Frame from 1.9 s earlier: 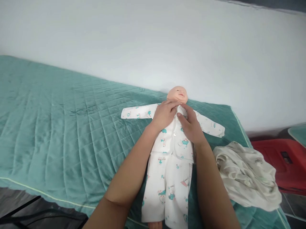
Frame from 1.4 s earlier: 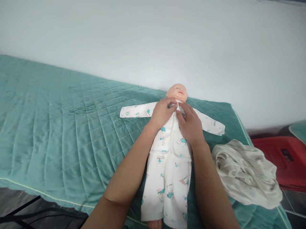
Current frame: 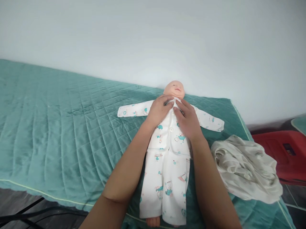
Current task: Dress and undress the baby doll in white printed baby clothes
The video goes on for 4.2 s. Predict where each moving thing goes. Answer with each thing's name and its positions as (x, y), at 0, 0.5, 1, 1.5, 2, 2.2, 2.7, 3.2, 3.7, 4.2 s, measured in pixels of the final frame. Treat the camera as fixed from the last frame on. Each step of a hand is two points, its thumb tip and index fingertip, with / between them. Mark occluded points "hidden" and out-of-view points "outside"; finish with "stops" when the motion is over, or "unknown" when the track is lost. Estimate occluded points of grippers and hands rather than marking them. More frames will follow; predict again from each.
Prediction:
left hand: (172, 103)/(177, 100) (176, 105)/(182, 105) (175, 115)/(177, 115) (175, 115)/(176, 115) (176, 111)/(177, 115) (176, 115)/(177, 115) (178, 116)/(177, 116) (177, 113)/(178, 114) (175, 129)/(175, 130) (172, 132)/(171, 131)
right hand: (175, 108)/(173, 101) (182, 107)/(183, 100) (178, 117)/(182, 106) (176, 116)/(181, 106) (176, 115)/(181, 106) (176, 115)/(181, 106) (179, 115)/(182, 106) (179, 115)/(182, 107) (176, 127)/(182, 106) (173, 131)/(179, 107)

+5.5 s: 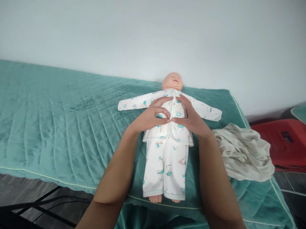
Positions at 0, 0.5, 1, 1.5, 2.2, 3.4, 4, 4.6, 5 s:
baby doll: (170, 116) (170, 116) (170, 116) (170, 116) (170, 116) (170, 116) (169, 117) (172, 116) (176, 117)
white printed baby shirt: (170, 118) (169, 118) (169, 118) (169, 118) (183, 112) (147, 115) (145, 117) (146, 119) (149, 120)
left hand: (171, 121)/(170, 121) (167, 120)/(166, 122) (167, 120)/(167, 122) (171, 121)/(173, 117) (156, 99)/(152, 98) (140, 98)/(143, 94) (142, 96)/(144, 95) (139, 98)/(141, 96) (133, 102)/(138, 98)

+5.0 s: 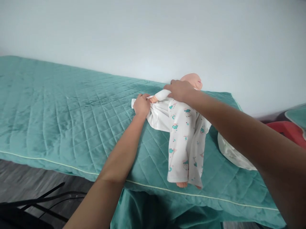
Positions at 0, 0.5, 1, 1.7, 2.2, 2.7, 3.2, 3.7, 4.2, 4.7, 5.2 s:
baby doll: (187, 113) (188, 113) (184, 114) (183, 112) (176, 112) (175, 111) (175, 110) (172, 106) (172, 109) (176, 109) (180, 104)
white printed baby shirt: (160, 116) (160, 116) (158, 116) (200, 114) (200, 120) (199, 120) (199, 118) (196, 115) (197, 117) (200, 117) (210, 113)
white printed baby pants: (186, 142) (186, 142) (186, 142) (186, 142) (186, 142) (186, 142) (186, 142) (186, 142) (186, 142) (186, 142) (179, 135)
left hand: (146, 99)/(149, 96) (147, 100)/(149, 95) (155, 101)/(155, 94) (167, 98)/(171, 94) (202, 103)/(199, 103) unknown
right hand: (168, 95)/(166, 91) (169, 95)/(166, 89) (176, 93)/(174, 85) (206, 103)/(205, 97) (206, 102)/(203, 101) (208, 102)/(204, 102) (211, 102)/(207, 102) (212, 102)/(209, 101) (214, 101)/(213, 99) (214, 98)/(210, 96) (191, 97)/(191, 108)

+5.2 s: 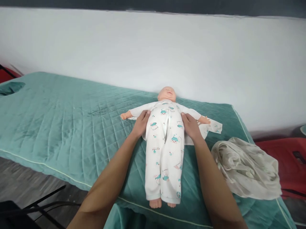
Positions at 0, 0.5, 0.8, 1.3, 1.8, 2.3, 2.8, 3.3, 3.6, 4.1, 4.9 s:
white printed baby pants: (164, 151) (164, 147) (164, 148) (164, 151) (162, 152) (162, 154) (162, 155) (161, 155) (161, 155) (160, 159) (162, 166)
left hand: (150, 112)/(153, 114) (163, 102)/(163, 101) (171, 110)/(170, 102) (167, 116)/(168, 113) (169, 123)/(168, 114) (169, 123)/(167, 119) (168, 122)/(166, 121) (168, 121)/(163, 124) (167, 120)/(159, 126) (164, 122)/(154, 130) (162, 136)/(153, 134)
right hand: (182, 112)/(184, 122) (185, 111)/(185, 118) (184, 112)/(184, 118) (184, 112)/(184, 119) (171, 121)/(173, 110) (170, 121)/(177, 120) (168, 121)/(176, 124) (167, 121)/(174, 121) (169, 121)/(172, 123) (170, 120)/(177, 129) (176, 129)/(182, 139)

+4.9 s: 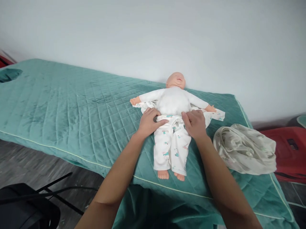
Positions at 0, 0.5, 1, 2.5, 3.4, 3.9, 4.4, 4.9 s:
white printed baby pants: (172, 144) (171, 143) (170, 136) (170, 136) (168, 137) (166, 155) (168, 160) (148, 112)
left hand: (168, 121)/(159, 119) (166, 119)/(161, 118) (162, 116)/(162, 109) (160, 133)/(159, 133) (167, 170)/(163, 141) (155, 189)/(157, 165) (109, 227)/(116, 187) unknown
right hand: (183, 113)/(188, 123) (187, 118)/(191, 127) (182, 128)/(187, 119) (179, 141)/(184, 139) (171, 172)/(176, 153) (182, 205)/(177, 188) outside/(237, 218) unknown

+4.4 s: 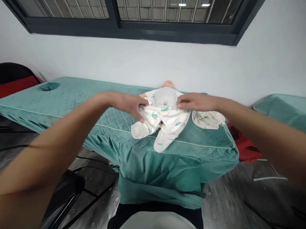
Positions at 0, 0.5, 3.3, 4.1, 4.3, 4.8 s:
baby doll: (166, 97) (166, 97) hidden (121, 90) stops
white printed baby shirt: (182, 103) (182, 103) (182, 103) (165, 103) (176, 103) (155, 103)
white printed baby pants: (163, 122) (152, 81) (154, 126) (170, 113) (169, 104) (150, 109)
left hand: (142, 112)/(142, 107) (135, 33)/(138, 49) unknown
right hand: (175, 109)/(181, 109) (163, 52)/(164, 57) (145, 85)/(148, 91) (174, 99)/(173, 102) (183, 104)/(183, 101) unknown

